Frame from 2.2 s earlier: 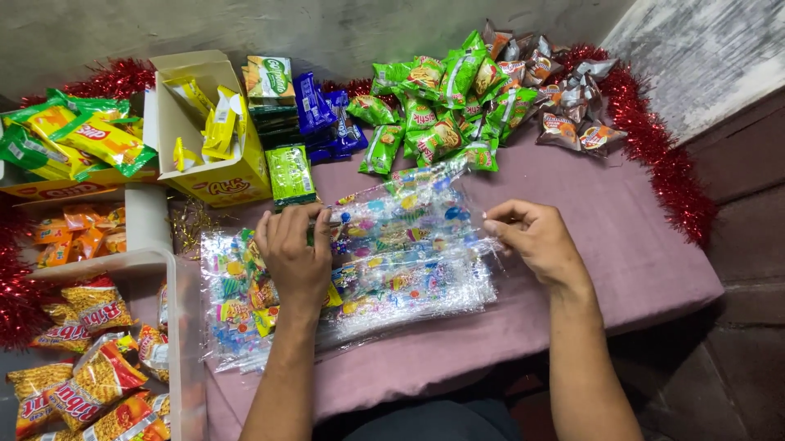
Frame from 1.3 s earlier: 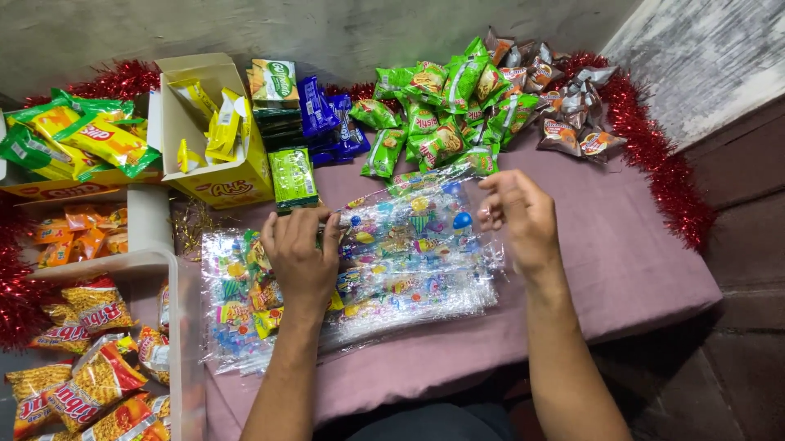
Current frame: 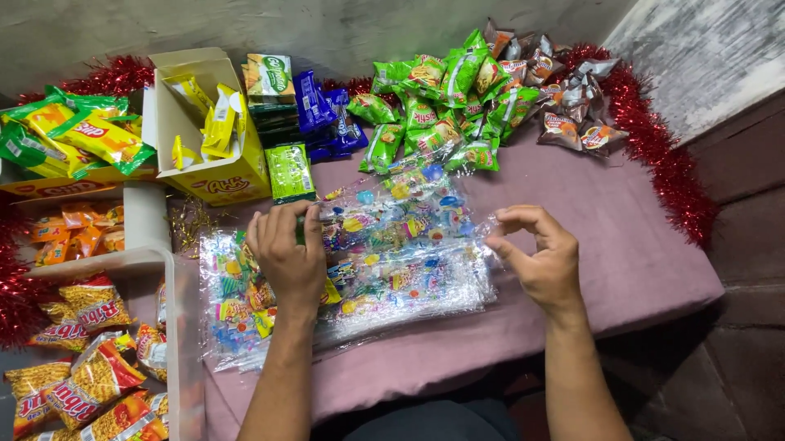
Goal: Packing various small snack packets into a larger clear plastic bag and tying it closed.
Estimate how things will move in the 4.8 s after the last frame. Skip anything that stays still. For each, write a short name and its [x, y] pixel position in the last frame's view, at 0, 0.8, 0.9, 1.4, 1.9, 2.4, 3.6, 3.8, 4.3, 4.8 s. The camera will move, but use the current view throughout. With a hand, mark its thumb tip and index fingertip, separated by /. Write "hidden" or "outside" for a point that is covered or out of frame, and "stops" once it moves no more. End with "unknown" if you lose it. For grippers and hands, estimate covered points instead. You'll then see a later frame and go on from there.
right hand: [485, 242]/[501, 216] [487, 246]/[502, 223] [491, 242]/[500, 230] [528, 223]/[527, 210] [503, 239]/[508, 244] [491, 238]/[487, 237] [500, 235]/[495, 237] [500, 241]/[498, 237] [498, 228]/[496, 224] [502, 242]/[491, 222]

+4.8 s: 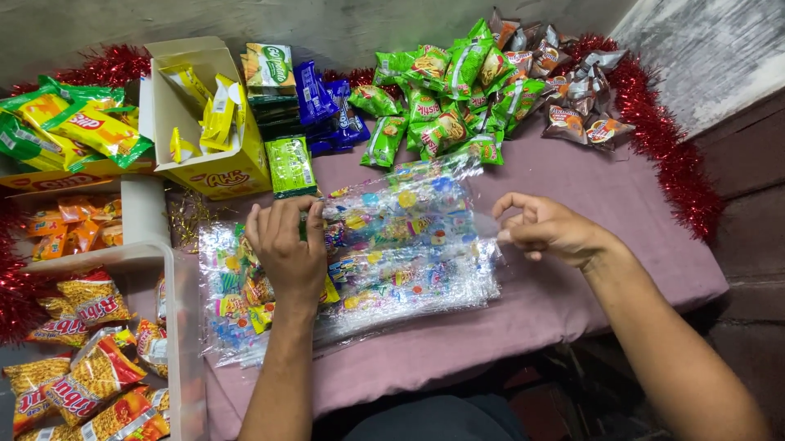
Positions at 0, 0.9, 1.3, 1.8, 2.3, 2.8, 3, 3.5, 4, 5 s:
clear balloon-print bag of snacks: [362, 235] [361, 240] [335, 163] [343, 163] [363, 171] [362, 174] [363, 176] [367, 177] [360, 174] [368, 186]
left hand: [317, 202]/[316, 203] [309, 204]/[300, 206] [252, 198]/[256, 207] [317, 252]/[285, 186] [346, 246]/[327, 206] [317, 223]/[324, 194] [320, 219]/[324, 205] [313, 225]/[321, 197] [319, 221]/[321, 196] [294, 154]/[297, 147]
right hand: [504, 237]/[494, 217] [507, 226]/[505, 203] [440, 258]/[443, 194] [401, 203]/[400, 177] [387, 189]/[391, 189] [401, 183]/[404, 188] [409, 183]/[404, 184] [435, 133]/[414, 143] [413, 120]/[410, 130] [402, 220]/[426, 179]

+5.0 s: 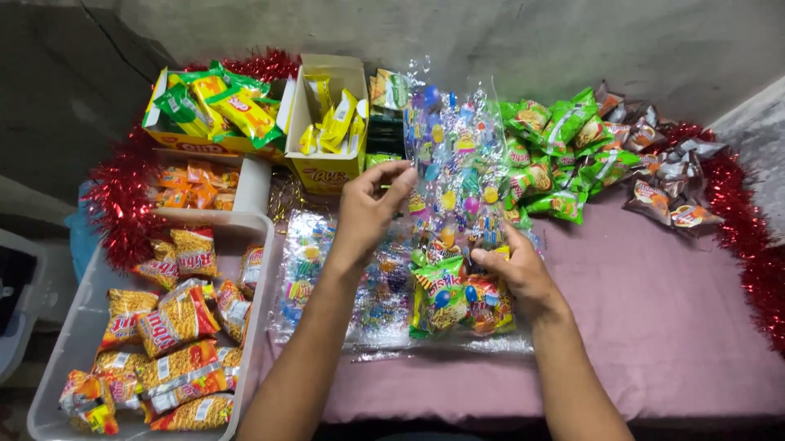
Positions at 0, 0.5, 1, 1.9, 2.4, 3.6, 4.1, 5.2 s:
clear balloon-print bag of snacks: [456, 214] [461, 212] [457, 209] [466, 213] [470, 222] [472, 223] [462, 220] [467, 231]
left hand: [413, 171]/[410, 165] [416, 175]/[394, 160] [397, 143]/[384, 129] [446, 240]/[435, 213] [415, 216]/[426, 216] [447, 257]/[414, 185] [437, 249]/[410, 198] [418, 226]/[433, 204]
right hand: [478, 254]/[502, 222] [485, 256]/[485, 235] [486, 253]/[484, 238] [509, 234]/[507, 244] [519, 231]/[519, 227] [547, 218]/[532, 211] [516, 226]/[520, 231] [526, 226]/[521, 226]

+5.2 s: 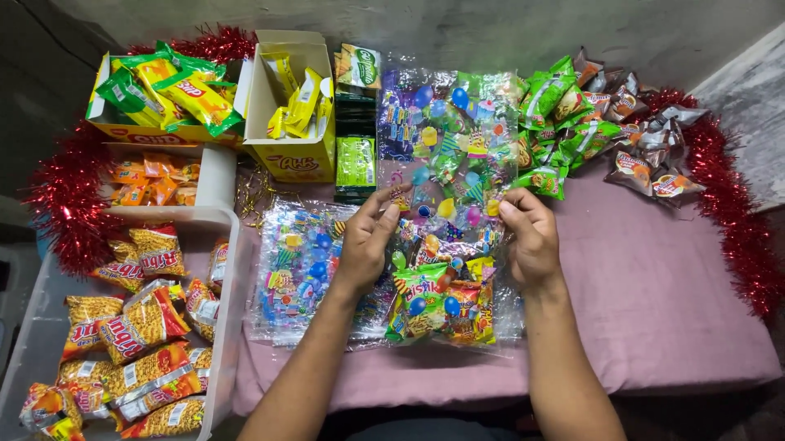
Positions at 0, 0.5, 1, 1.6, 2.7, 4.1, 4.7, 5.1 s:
clear balloon-print bag of snacks: [445, 211] [445, 213] [444, 208] [448, 211] [448, 214] [452, 223] [452, 226] [447, 227]
left hand: [392, 208]/[407, 184] [402, 220]/[406, 199] [403, 213]/[407, 194] [406, 216]/[408, 205] [409, 206]/[403, 214] [420, 213]/[410, 219] [423, 215]/[415, 222] [409, 211]/[416, 233]
right hand: [506, 202]/[501, 203] [502, 205]/[493, 206] [490, 199]/[477, 202] [475, 213]/[461, 205] [482, 203]/[473, 194] [438, 212]/[465, 236] [434, 220]/[434, 229] [436, 224]/[439, 238]

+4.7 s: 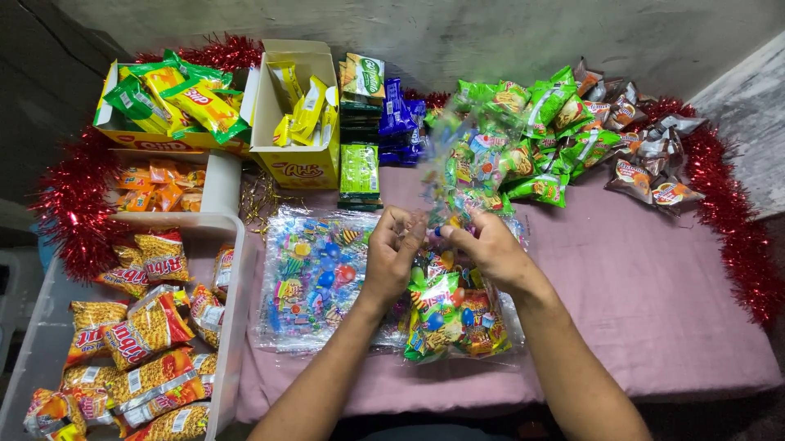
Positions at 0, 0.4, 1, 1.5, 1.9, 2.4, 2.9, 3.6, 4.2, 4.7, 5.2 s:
left hand: [422, 222]/[415, 229] [409, 218]/[415, 240] [409, 207]/[413, 218] [416, 205]/[423, 212] [422, 208]/[427, 217] [430, 202]/[433, 203] [425, 194]/[425, 216] [398, 173]/[398, 215] [449, 130]/[414, 86] [492, 137]/[451, 130] [433, 103]/[411, 108]
right hand: [433, 228]/[434, 236] [435, 231]/[438, 244] [433, 236]/[436, 243] [432, 235]/[437, 257] [429, 240]/[441, 259] [425, 225]/[437, 252] [424, 253]/[429, 254] [420, 238]/[425, 237] [419, 239]/[414, 222] [416, 235]/[420, 242] [423, 230]/[434, 247]

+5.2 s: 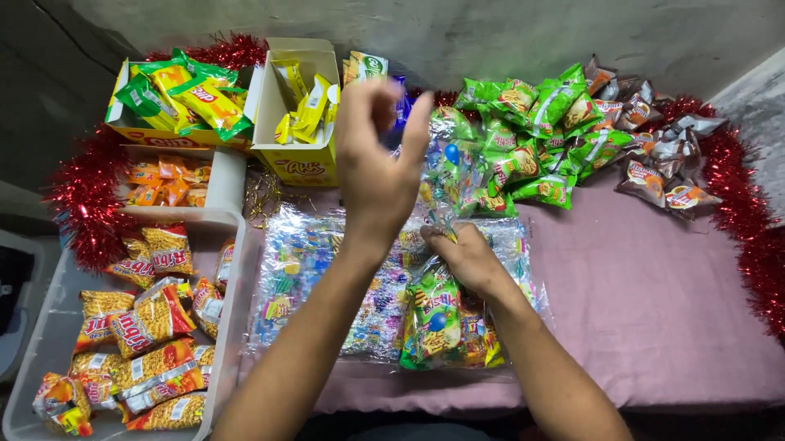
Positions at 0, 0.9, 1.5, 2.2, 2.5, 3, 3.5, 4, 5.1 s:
left hand: [423, 101]/[403, 107] [453, 233]/[419, 206] [434, 251]/[431, 247] [444, 244]/[439, 230] [439, 235]/[434, 230] [440, 232]/[434, 237] [433, 230]/[422, 225] [431, 227]/[423, 221] [435, 232]/[427, 226]
right hand: [422, 229]/[433, 246] [439, 232]/[433, 247] [413, 221]/[410, 231] [414, 222]/[422, 230] [420, 223]/[440, 219] [431, 226]/[440, 210] [451, 223]/[449, 214] [453, 232]/[452, 234] [438, 235]/[445, 229]

